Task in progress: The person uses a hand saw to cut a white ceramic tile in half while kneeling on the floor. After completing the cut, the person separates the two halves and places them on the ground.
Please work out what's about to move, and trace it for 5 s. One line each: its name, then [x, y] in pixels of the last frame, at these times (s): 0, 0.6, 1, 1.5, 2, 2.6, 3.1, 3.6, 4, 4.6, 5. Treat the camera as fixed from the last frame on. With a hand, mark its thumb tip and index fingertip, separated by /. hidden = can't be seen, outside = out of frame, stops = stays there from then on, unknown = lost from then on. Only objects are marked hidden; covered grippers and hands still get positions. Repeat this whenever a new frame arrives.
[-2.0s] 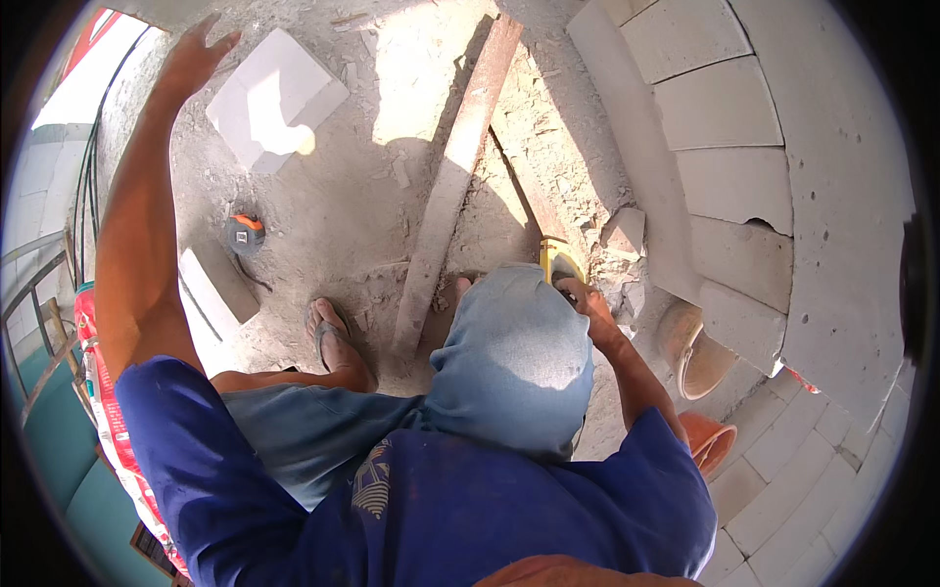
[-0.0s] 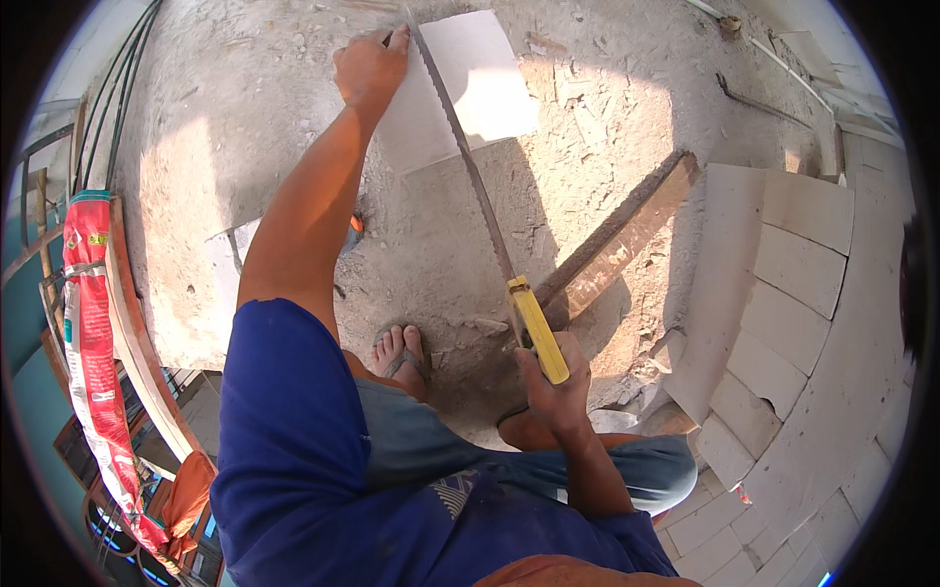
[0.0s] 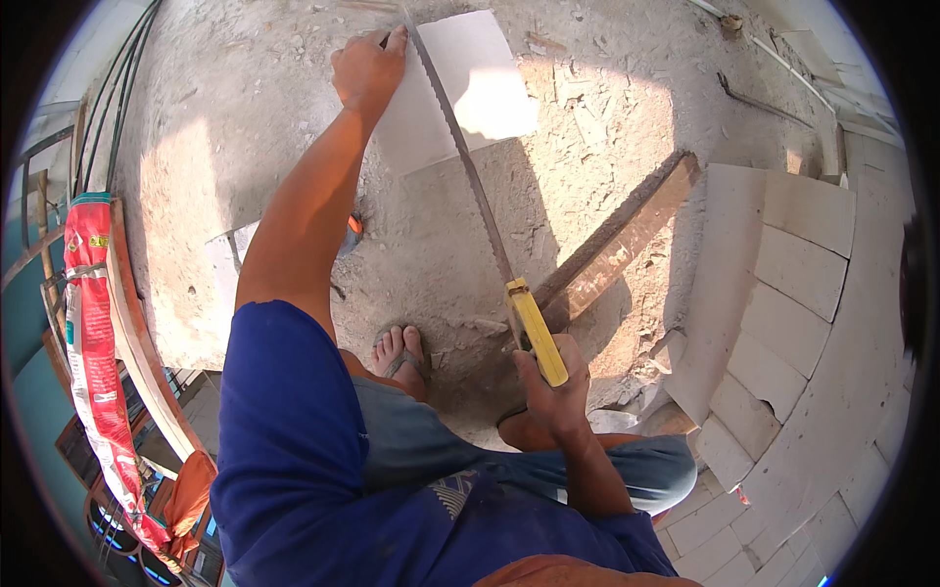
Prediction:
yellow-handled hand saw: [482, 203] [453, 119] [460, 126] [449, 119] [450, 117] [452, 136] [454, 137] [463, 149] [468, 155] [472, 180] [456, 129]
left hand: [402, 31]/[387, 37] [398, 44]/[387, 49] [424, 90]/[398, 63] [420, 88]/[394, 63] unknown
right hand: [516, 355]/[534, 353] [491, 261]/[513, 250] [488, 251]/[510, 201] [483, 238]/[496, 200] [485, 231]/[495, 195] [494, 267]/[504, 225] [492, 248]/[504, 210] [509, 276]/[518, 238] [504, 266]/[512, 227] [513, 305]/[520, 267] [492, 241]/[502, 204]

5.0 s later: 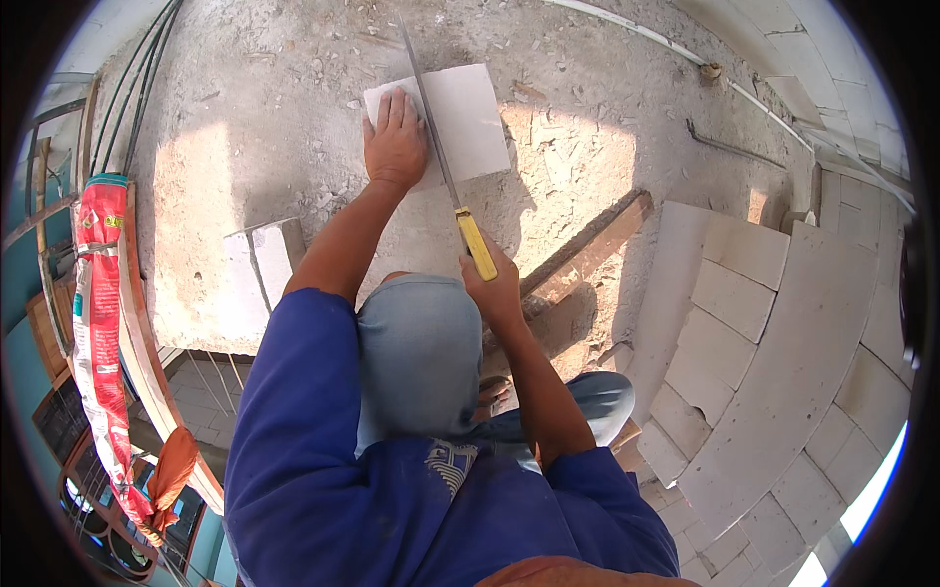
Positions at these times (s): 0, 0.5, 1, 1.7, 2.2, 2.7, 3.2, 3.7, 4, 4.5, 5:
yellow-handled hand saw: [445, 166] [457, 217] [457, 215] [454, 206] [450, 194] [449, 177] [445, 159] [456, 184] [524, 224] [506, 255] [513, 238]
white rectangular block: [438, 128] [435, 126] [439, 126] [438, 127] [436, 125] [439, 125] [441, 126] [437, 121] [433, 120] [434, 121] [434, 102]
left hand: [419, 123]/[407, 95] [417, 129]/[403, 102] [420, 123]/[410, 94] [420, 123]/[409, 96] [418, 124]/[408, 97] [421, 123]/[410, 95] [424, 125]/[414, 98] [420, 120]/[409, 93] [422, 115]/[402, 86] [423, 179]/[376, 144] [403, 127]/[354, 112]
right hand: [465, 259]/[476, 229] [479, 325]/[490, 290] [475, 325]/[487, 293] [470, 301]/[482, 271] [470, 289]/[478, 260] [467, 272]/[477, 244] [462, 255]/[475, 225] [479, 284]/[489, 256] [519, 337]/[528, 313] [516, 354]/[514, 373] [521, 331]/[522, 335]

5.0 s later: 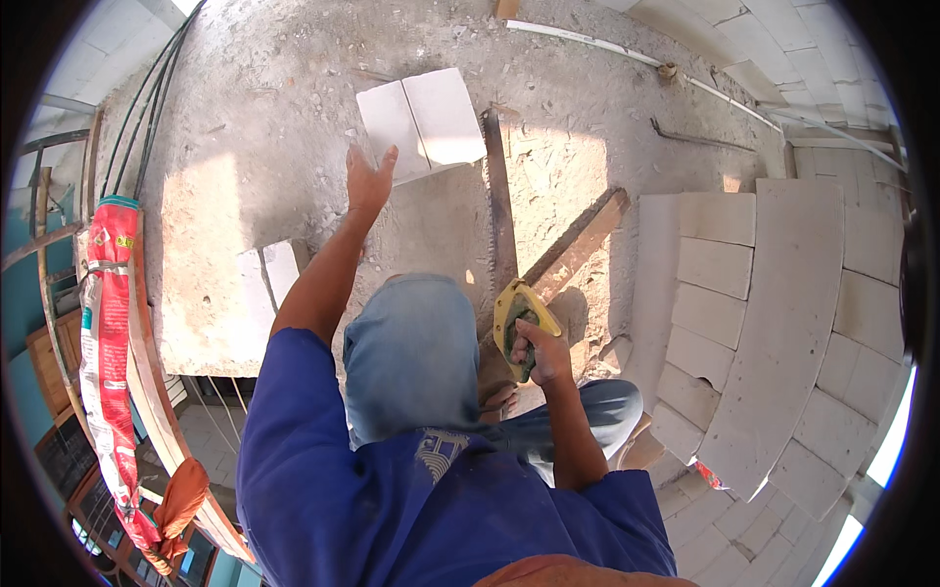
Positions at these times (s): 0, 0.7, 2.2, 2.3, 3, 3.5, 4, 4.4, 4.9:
yellow-handled hand saw: [502, 238] [544, 256] [477, 236] [461, 185] [464, 212] [462, 182] [464, 187] [473, 238] [464, 170]
white rectangular block: [420, 126] [440, 162] [446, 130] [450, 134] [453, 138] [458, 134] [459, 139] [457, 136] [458, 131]
left hand: [395, 150]/[350, 141] [413, 180]/[395, 136] [419, 152]/[406, 88] [421, 161]/[409, 93] [420, 174]/[408, 106] [422, 170]/[415, 106] [426, 174]/[418, 110] [423, 170]/[412, 107] [432, 172]/[412, 102]
right hand: [519, 323]/[521, 327] [541, 350]/[545, 344] [497, 350]/[511, 312] [479, 293]/[493, 257] [481, 321]/[491, 285] [481, 282]/[492, 247] [486, 289]/[494, 258] [497, 350]/[507, 311] [498, 272]/[509, 240]

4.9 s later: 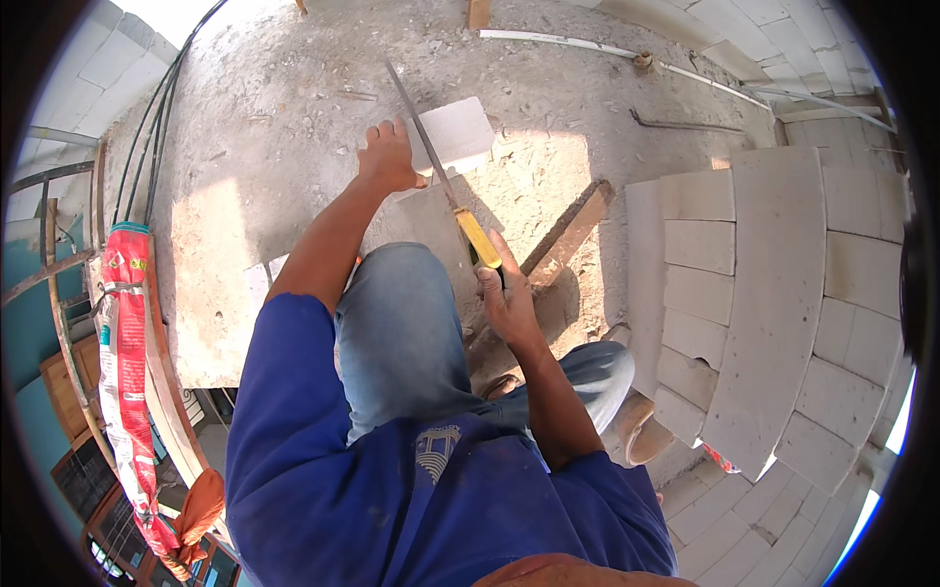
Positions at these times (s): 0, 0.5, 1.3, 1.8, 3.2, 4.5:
yellow-handled hand saw: [442, 176] [460, 214] [457, 205] [451, 198] [442, 193] [525, 215]
white rectangular block: [439, 141] [430, 136] [429, 136] [427, 133] [436, 143] [448, 168]
left hand: [419, 181]/[395, 118] [407, 158]/[388, 100] [407, 158]/[385, 105] [401, 154]/[385, 98] [407, 176]/[395, 124] [430, 206]/[413, 152]
right hand: [479, 266]/[491, 237] [506, 330]/[516, 294] [519, 326]/[516, 291] [503, 301]/[499, 266] [493, 290]/[490, 262] [564, 333]/[561, 298]

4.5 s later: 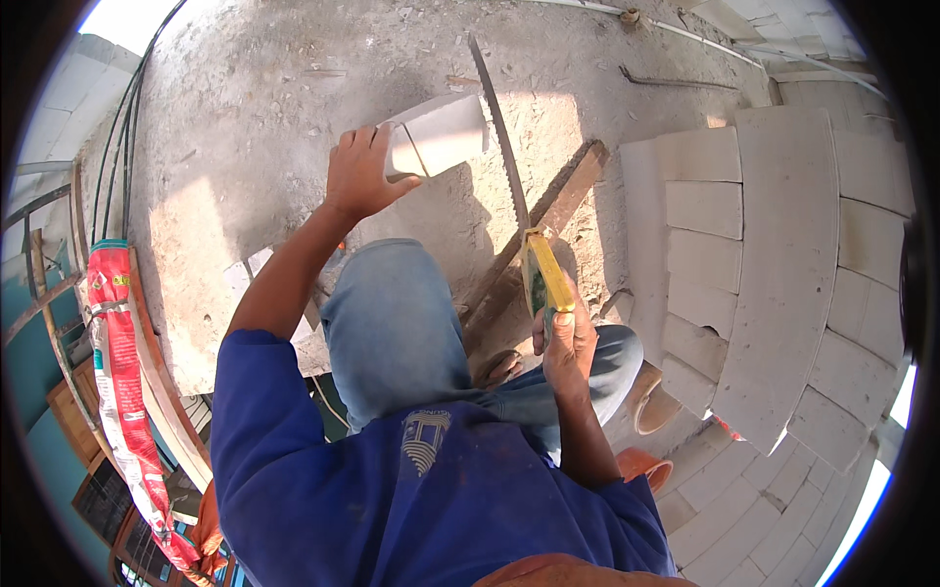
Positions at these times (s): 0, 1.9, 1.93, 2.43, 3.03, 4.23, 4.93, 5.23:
yellow-handled hand saw: [514, 183] [529, 241] [529, 241] [531, 214] [464, 222] [419, 164] [430, 189] [406, 147]
white rectangular block: [426, 138] [474, 216] [474, 216] [428, 124] [415, 124] [415, 128] [407, 123] [407, 126]
left hand: [410, 181]/[386, 125] [455, 257]/[446, 184] [454, 253]/[444, 181] [406, 162]/[408, 97] [393, 166]/[364, 98] [390, 163]/[370, 101] [382, 150]/[362, 91] [386, 153]/[362, 88]
right hand: [565, 311]/[559, 271] [585, 339]/[562, 333] [585, 340]/[562, 333] [574, 357]/[559, 328] [520, 360]/[520, 314] [474, 271]/[475, 241] [481, 312]/[487, 269] [449, 237]/[454, 203]

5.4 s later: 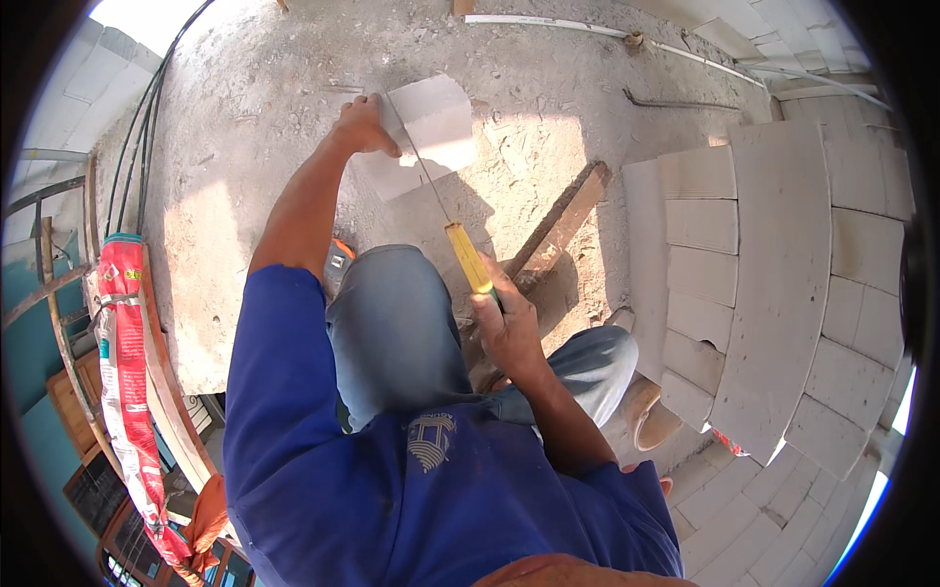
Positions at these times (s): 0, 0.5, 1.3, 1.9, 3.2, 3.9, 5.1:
yellow-handled hand saw: [435, 191] [439, 196] [414, 139] [426, 173] [414, 138] [438, 198] [449, 219]
left hand: [391, 155]/[373, 98] [387, 145]/[369, 93] [396, 156]/[379, 102] [395, 156]/[378, 103] [391, 140]/[379, 97] [384, 133]/[371, 88] [386, 134]/[373, 96]
right hand: [471, 294]/[482, 253] [478, 294]/[482, 258] [443, 224]/[449, 196] [466, 267]/[470, 235] [446, 223]/[452, 195] [478, 292]/[481, 260] [499, 346]/[507, 307]

